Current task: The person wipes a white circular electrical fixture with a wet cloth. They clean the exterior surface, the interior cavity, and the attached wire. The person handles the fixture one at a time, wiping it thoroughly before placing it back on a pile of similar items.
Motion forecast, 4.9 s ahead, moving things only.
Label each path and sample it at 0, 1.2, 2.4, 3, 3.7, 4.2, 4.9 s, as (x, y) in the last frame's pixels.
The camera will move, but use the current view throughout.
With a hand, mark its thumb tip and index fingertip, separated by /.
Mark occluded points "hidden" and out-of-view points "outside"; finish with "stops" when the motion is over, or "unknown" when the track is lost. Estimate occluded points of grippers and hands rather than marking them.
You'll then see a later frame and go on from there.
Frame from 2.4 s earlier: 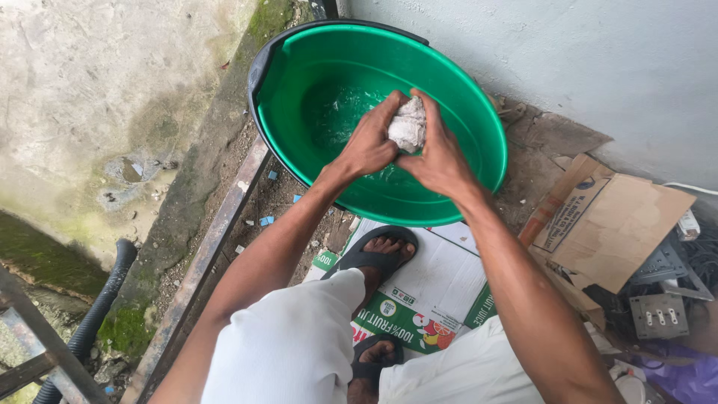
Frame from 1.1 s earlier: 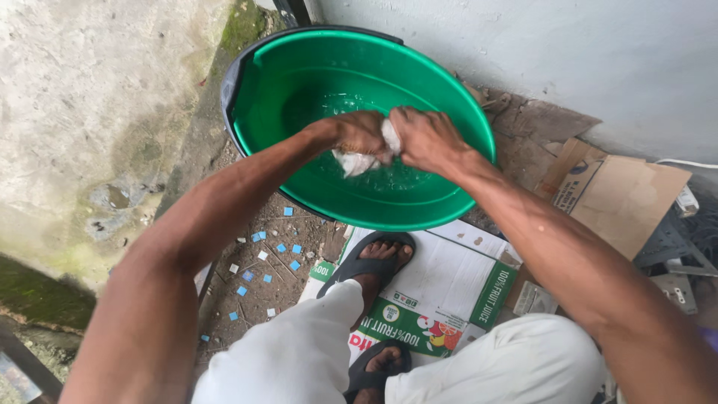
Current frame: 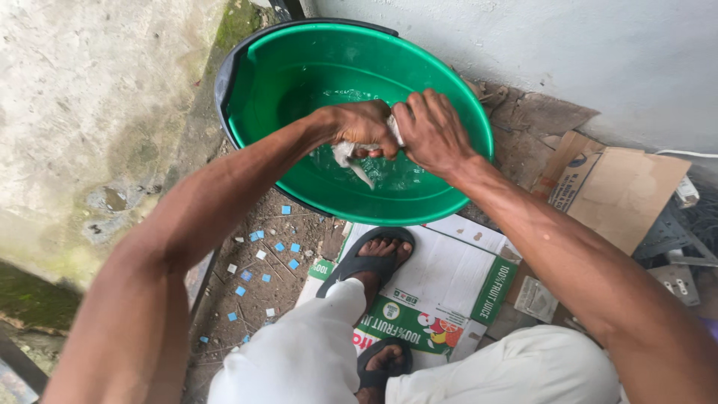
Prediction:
white wet cloth: (365, 149) (422, 114) (410, 111) (400, 109) (360, 73) outside outside
left hand: (391, 159)/(385, 151) (408, 138)/(428, 94) (398, 118)/(405, 98) (401, 104)/(417, 90) (383, 91)/(377, 81) outside outside
right hand: (412, 129)/(403, 113) (417, 125)/(423, 107) (403, 126)/(406, 117) (387, 125)/(404, 143) (395, 112)/(392, 121) outside outside

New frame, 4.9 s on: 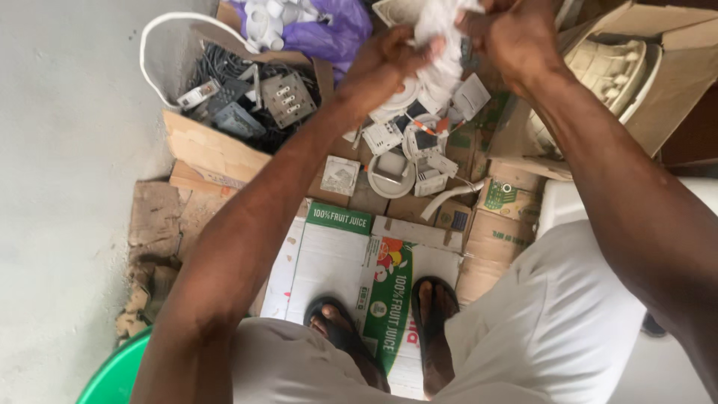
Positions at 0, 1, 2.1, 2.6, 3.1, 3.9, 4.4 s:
white wet cloth: (441, 50) (415, 64) (427, 123) (396, 107) (404, 97) (417, 55) (528, 40)
left hand: (438, 50)/(425, 39) (330, 37)/(333, 39) (422, 100)/(412, 101) (389, 74)/(391, 64) (391, 54)/(387, 40) (335, 36)/outside (352, 49)/(349, 30)
right hand: (462, 18)/(483, 12) (492, 67)/(501, 45) (482, 76)/(484, 53) (437, 54)/(432, 97) (417, 63)/(420, 68) (466, 61)/(480, 21) outside

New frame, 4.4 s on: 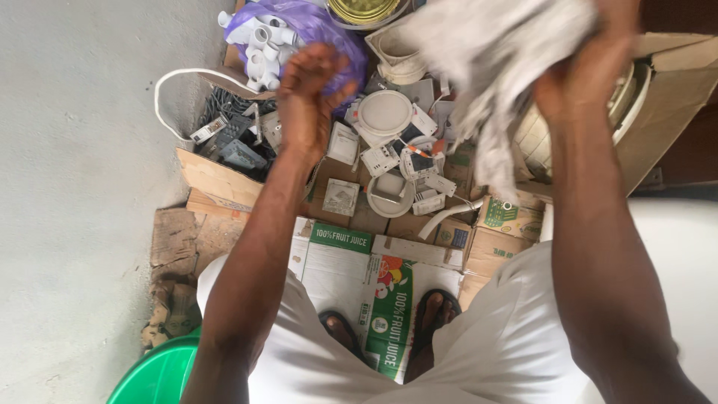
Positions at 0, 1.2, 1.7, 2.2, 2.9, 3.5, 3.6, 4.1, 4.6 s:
white wet cloth: (499, 56) outside outside (521, 34) (350, 124) (338, 124) (359, 126) (367, 142) (337, 148)
round white light fixture with wire and orange clips: (385, 113) (420, 97) (378, 77) (311, 88) (313, 110) (324, 100) (323, 108) (304, 100) (297, 96)
left hand: (325, 72)/(320, 54) (398, 106)/(386, 97) (300, 46)/(362, 36) (256, 72)/(335, 44) (284, 87)/(331, 73) (294, 97)/(341, 86) (299, 98)/(345, 82) (271, 79)/(326, 69) (260, 78)/(315, 62)
right hand: outside outside outside outside (340, 90)/(325, 59) (340, 93)/(318, 68) (347, 89)/(325, 64) (323, 123)/(300, 94) (329, 141)/(304, 126)

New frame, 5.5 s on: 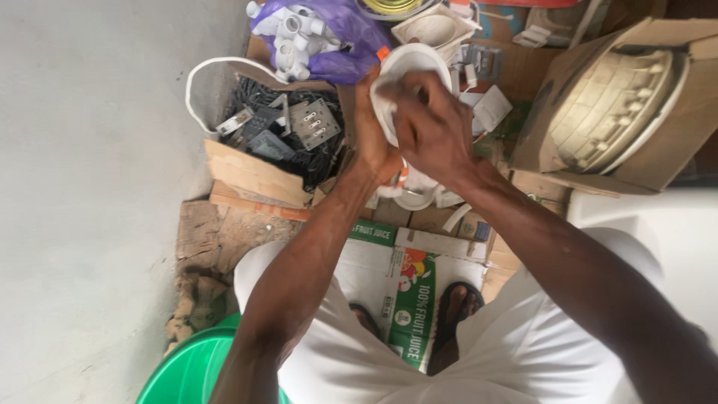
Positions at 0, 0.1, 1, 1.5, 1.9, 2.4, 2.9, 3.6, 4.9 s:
white wet cloth: (417, 151) (419, 151) (415, 163) (401, 160) (429, 127) (415, 140) (398, 162) (394, 173) (422, 84)
round white light fixture with wire and orange clips: (412, 90) (397, 99) (406, 92) (382, 72) (383, 83) (392, 98) (401, 87) (405, 85) (405, 99)
left hand: (364, 73)/(409, 68) (361, 78)/(402, 64) (350, 70)/(410, 63) (319, 60)/(395, 40) (339, 68)/(383, 50) (353, 86)/(392, 68) (346, 89)/(403, 76) (354, 87)/(397, 76) (412, 106)/(408, 71)
right hand: (397, 108)/(382, 89) (418, 75)/(407, 51) (388, 115)/(369, 99) (383, 134)/(374, 111) (422, 78)/(418, 53) (403, 75)/(409, 61) (384, 109)/(383, 89) (389, 135)/(376, 113) (437, 98)/(422, 64)

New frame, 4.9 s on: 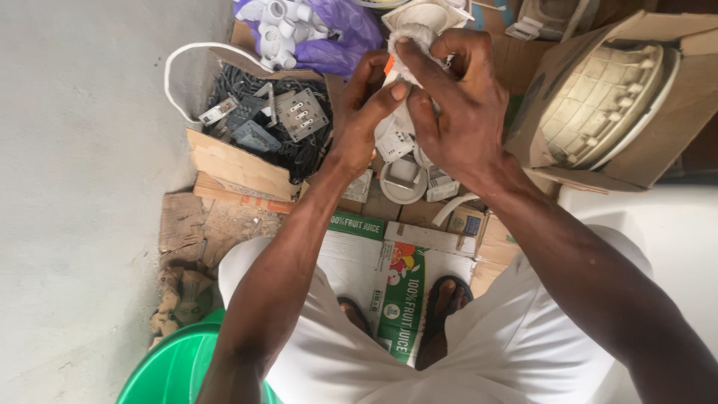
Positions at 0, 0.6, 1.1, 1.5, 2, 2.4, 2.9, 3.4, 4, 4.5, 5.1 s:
white wet cloth: (413, 67) (422, 117) (416, 84) (432, 126) (414, 98) (407, 98) (409, 134) (391, 95) (426, 78) (457, 107) (496, 147)
round white light fixture with wire and orange clips: (395, 84) (392, 96) (402, 98) (400, 83) (389, 91) (384, 92) (382, 94) (386, 87) (381, 78) (394, 74) (397, 126)
left hand: (402, 91)/(400, 54) (397, 107)/(396, 68) (416, 107)/(408, 81) (395, 88)/(388, 72) (394, 85)/(390, 72) (386, 92)/(385, 74) (386, 89)/(380, 74) (383, 104)/(388, 75) (382, 85)/(378, 70) (388, 89)/(384, 72) (380, 75)/(386, 82)
right hand: (428, 83)/(412, 46) (416, 74)/(422, 41) (417, 91)/(406, 66) (429, 79)/(432, 52) (424, 89)/(415, 48) (415, 102)/(399, 60) (417, 84)/(408, 65) (394, 111)/(379, 86) (429, 84)/(419, 43) (462, 59)/(455, 34) (447, 90)/(432, 64)

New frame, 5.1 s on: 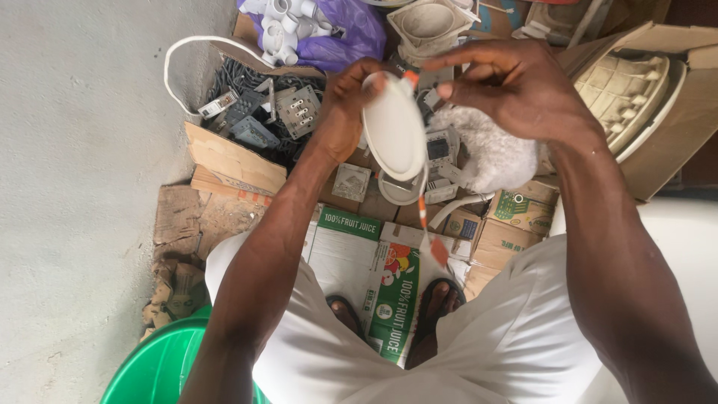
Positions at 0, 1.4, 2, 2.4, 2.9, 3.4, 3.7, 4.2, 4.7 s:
white wet cloth: (491, 149) (447, 150) (517, 59) (417, 87) (396, 63) (454, 120) (411, 133) (470, 78) (386, 108)
round white light fixture with wire and orange clips: (394, 126) (378, 133) (396, 83) (388, 84) (379, 80) (360, 62) (358, 46) (351, 60) (361, 92)
left hand: (378, 74)/(384, 82) (392, 127)/(396, 134) (361, 57)/(366, 68) (359, 61)/(376, 59) (328, 58)/(357, 43) (348, 53)/(338, 24) (360, 62)/(309, 7) (287, 56)/(365, 30) (301, 71)/(369, 45)
right hand: (444, 92)/(430, 65) (417, 92)/(430, 87) outside (445, 53)/(466, 12) (399, 95)/(386, 64) (424, 81)/(432, 48) (391, 88)/(400, 87) (456, 32)/(473, 13) (387, 87)/(380, 40)

